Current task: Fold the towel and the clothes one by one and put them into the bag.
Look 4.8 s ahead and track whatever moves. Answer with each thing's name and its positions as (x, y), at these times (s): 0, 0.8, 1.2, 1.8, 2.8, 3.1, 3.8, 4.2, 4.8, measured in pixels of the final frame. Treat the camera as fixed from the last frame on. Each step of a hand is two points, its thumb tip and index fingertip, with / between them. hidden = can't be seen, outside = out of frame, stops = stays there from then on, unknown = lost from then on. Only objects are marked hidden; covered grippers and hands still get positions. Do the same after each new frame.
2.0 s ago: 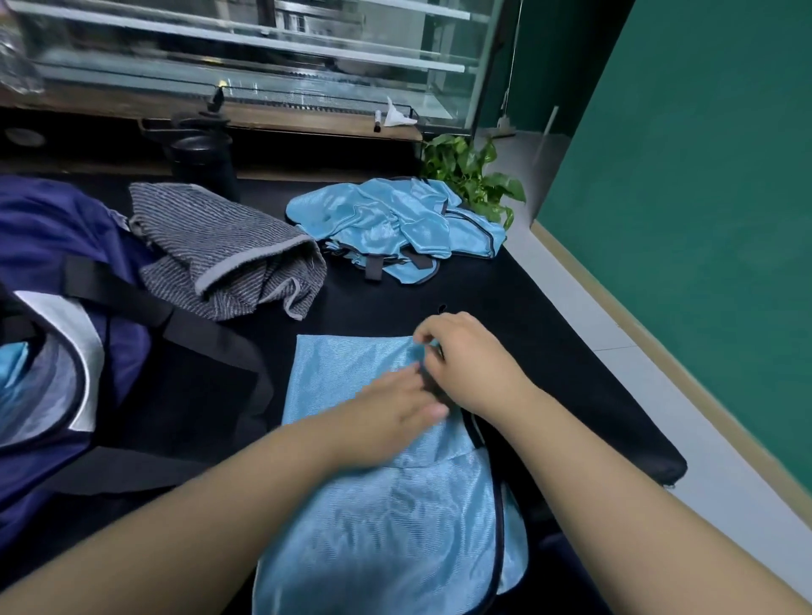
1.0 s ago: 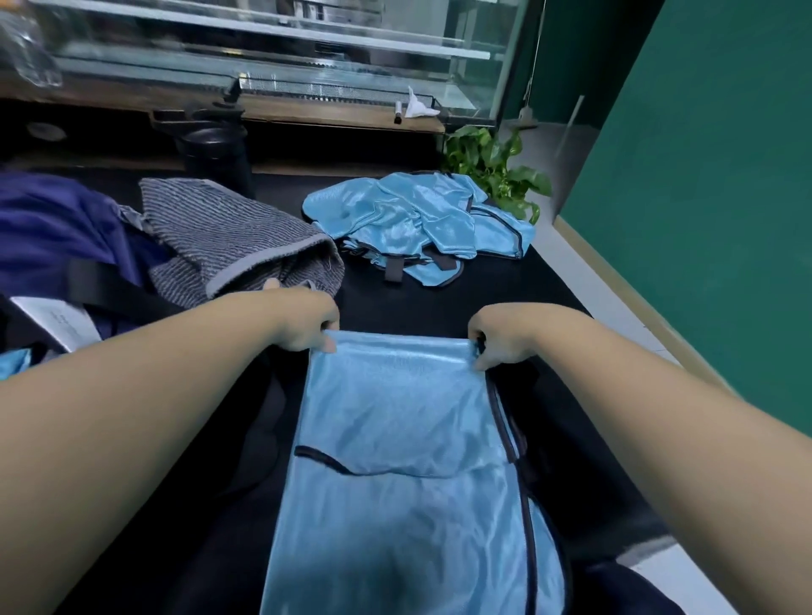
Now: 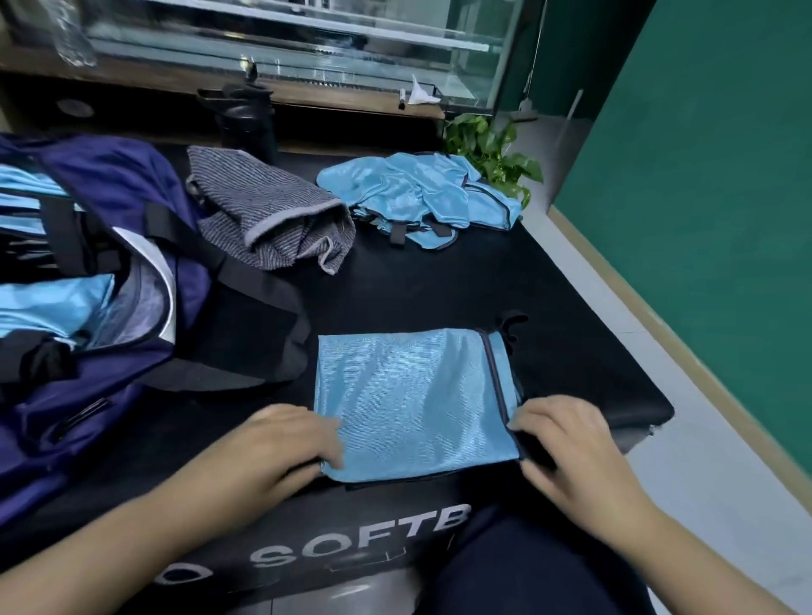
light blue sports bib with black trim: (416, 403) (413, 406) (406, 394) (402, 390) (403, 376) (405, 377) (281, 410) (200, 292) outside
left hand: (336, 464)/(343, 466) (363, 350)/(394, 347) (335, 416)/(347, 429) (329, 440)/(374, 400) (333, 337)/(326, 362) (357, 354)/(326, 364) (245, 349)/(218, 321) (148, 355)/(148, 327) outside
right hand: (525, 455)/(509, 421) (455, 469)/(440, 447) (487, 392)/(451, 361) (473, 436)/(456, 412) (460, 359)/(480, 373) (462, 353)/(473, 337) (245, 347)/(238, 309) (205, 238)/(226, 237) (91, 278)/(88, 266)

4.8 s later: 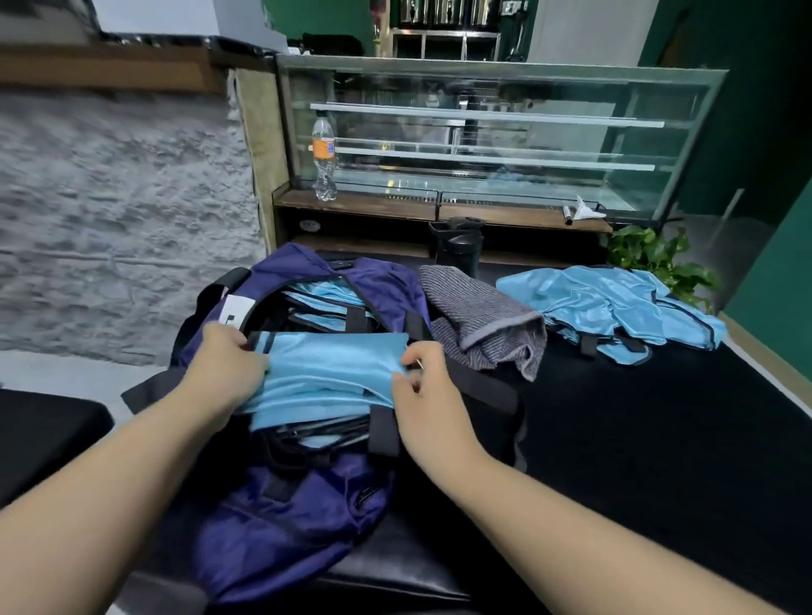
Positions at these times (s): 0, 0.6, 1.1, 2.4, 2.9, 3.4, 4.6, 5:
light blue sports bib with black trim: (327, 374) (323, 366) (310, 365) (316, 371) stops
light blue sports bib with black trim: (589, 304) (589, 304) (589, 304) (589, 304) (582, 295) (622, 328) (657, 361) (663, 459)
light blue sports bib with black trim: (690, 325) (690, 325) (690, 325) (690, 325) (690, 325) (742, 351) hidden hidden
left hand: (259, 364)/(246, 353) (310, 361)/(301, 337) (329, 380)/(327, 366) (509, 375)/(517, 359) (514, 379)/(524, 366) (519, 379)/(524, 367) (531, 384)/(524, 354) (617, 428)/(627, 424)
right hand: (396, 375)/(399, 366) (361, 381)/(349, 374) (363, 414)/(344, 402) (583, 345)/(611, 304) (613, 327)/(605, 321) (684, 381)/(662, 365) (688, 347)/(683, 346) (653, 406)/(648, 400)

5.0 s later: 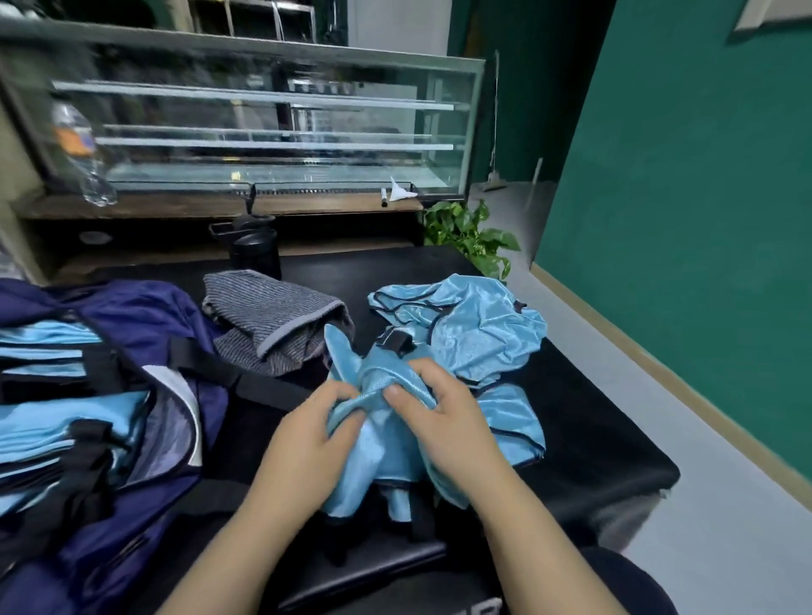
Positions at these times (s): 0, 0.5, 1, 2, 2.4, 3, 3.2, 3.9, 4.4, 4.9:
light blue sports bib with black trim: (393, 431) (342, 539) hidden hidden hidden hidden hidden hidden hidden outside
left hand: (368, 410)/(372, 405) (241, 441)/(246, 445) (158, 520)/(198, 441) unknown
right hand: (383, 385)/(379, 381) (490, 482)/(491, 482) (444, 365)/(441, 409) unknown

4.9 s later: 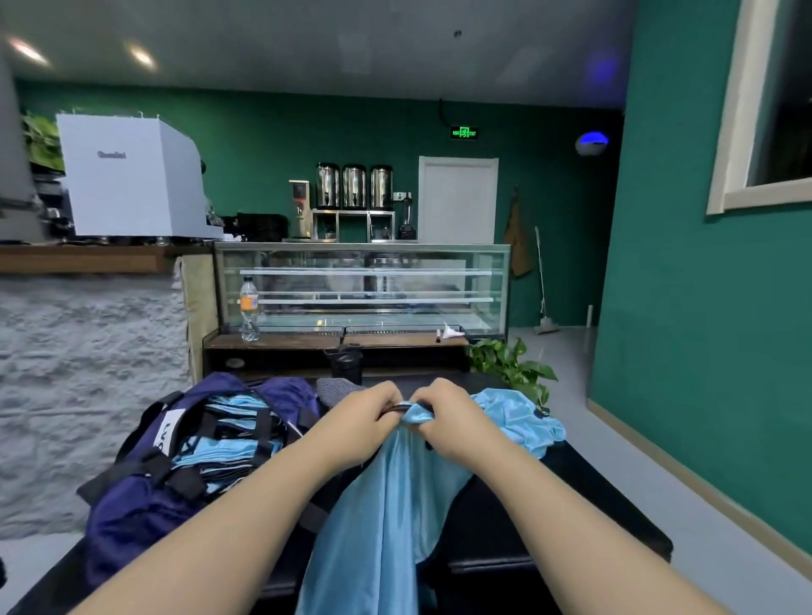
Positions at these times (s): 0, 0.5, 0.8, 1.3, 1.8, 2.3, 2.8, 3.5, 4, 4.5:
light blue sports bib with black trim: (378, 526) (399, 479) (397, 493) (383, 476) (392, 494) (408, 491) (403, 496) (401, 519) (396, 530) (397, 532)
left hand: (396, 411)/(398, 416) (313, 419)/(314, 410) (337, 359)/(342, 370) (365, 330)/(404, 318) (390, 341)/(411, 300) (397, 379)/(395, 410) (366, 373)/(374, 358) (360, 388)/(369, 357) (350, 386)/(349, 412) (343, 409)/(359, 410)
right hand: (408, 416)/(407, 420) (481, 360)/(469, 360) (422, 382)/(433, 372) (376, 376)/(375, 387) (347, 371)/(382, 392) (399, 350)/(408, 388) (405, 378)/(418, 387) (413, 389)/(408, 369) (414, 388)/(422, 406) (433, 392)/(417, 401)

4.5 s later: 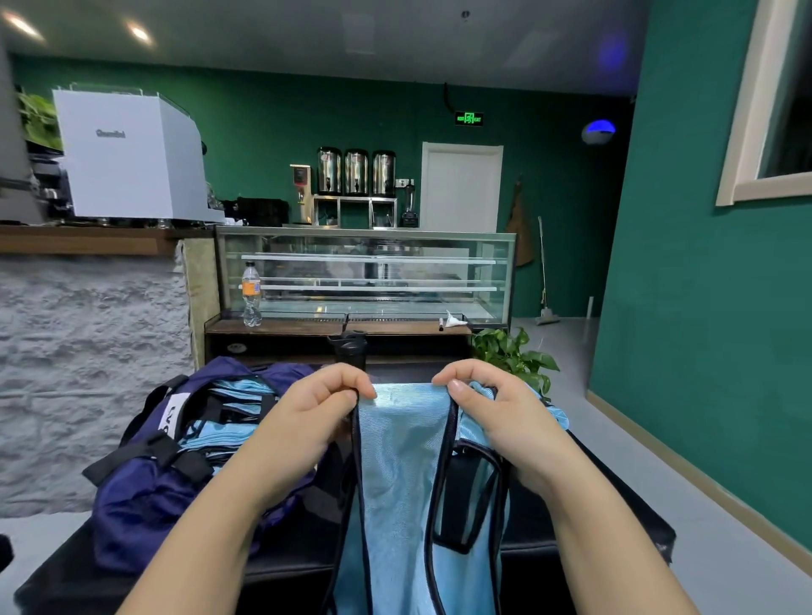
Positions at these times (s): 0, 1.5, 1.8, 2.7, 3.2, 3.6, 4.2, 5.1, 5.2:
light blue sports bib with black trim: (412, 520) (429, 556) (462, 582) (438, 538) (406, 535) (396, 540) (402, 534) (401, 519) (396, 503)
left hand: (358, 396)/(373, 397) (402, 419)/(420, 420) (404, 413)/(453, 404) (410, 376)/(392, 415) (425, 389)/(418, 421) (424, 382)/(413, 408) (417, 395)/(368, 424) (377, 368)/(376, 382) (383, 347)/(380, 360)
right hand: (448, 380)/(432, 389) (456, 378)/(440, 376) (498, 344)/(489, 374) (434, 388)/(465, 423) (446, 397)/(436, 402) (434, 398)/(405, 390) (437, 399)/(433, 398) (457, 380)/(453, 377) (460, 360)/(454, 356)

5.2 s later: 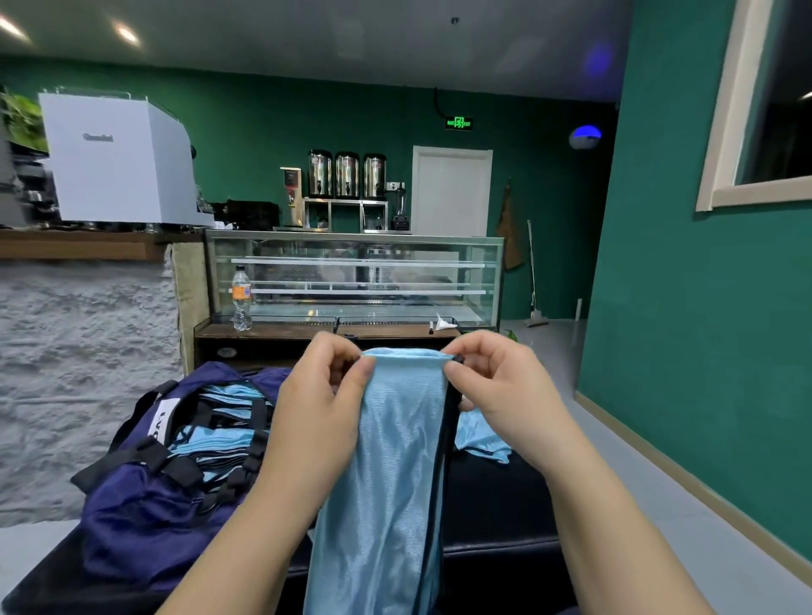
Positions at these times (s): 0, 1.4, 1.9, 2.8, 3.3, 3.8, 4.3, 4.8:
light blue sports bib with black trim: (381, 501) (410, 364) (399, 430) (411, 436) (404, 418) (400, 455) (394, 477) (401, 493)
left hand: (369, 353)/(365, 365) (440, 307)/(409, 315) (375, 326)/(333, 327) (372, 360)/(361, 345) (358, 395)/(368, 394) (356, 438)/(374, 428) (350, 447)/(368, 436) (351, 447)/(369, 436)
right hand: (443, 364)/(436, 361) (454, 116)/(447, 141) (501, 167)/(499, 181) (462, 253)/(462, 263) (439, 312)/(441, 320) (428, 365)/(430, 369) (408, 438)/(408, 435) (412, 435)/(428, 434)

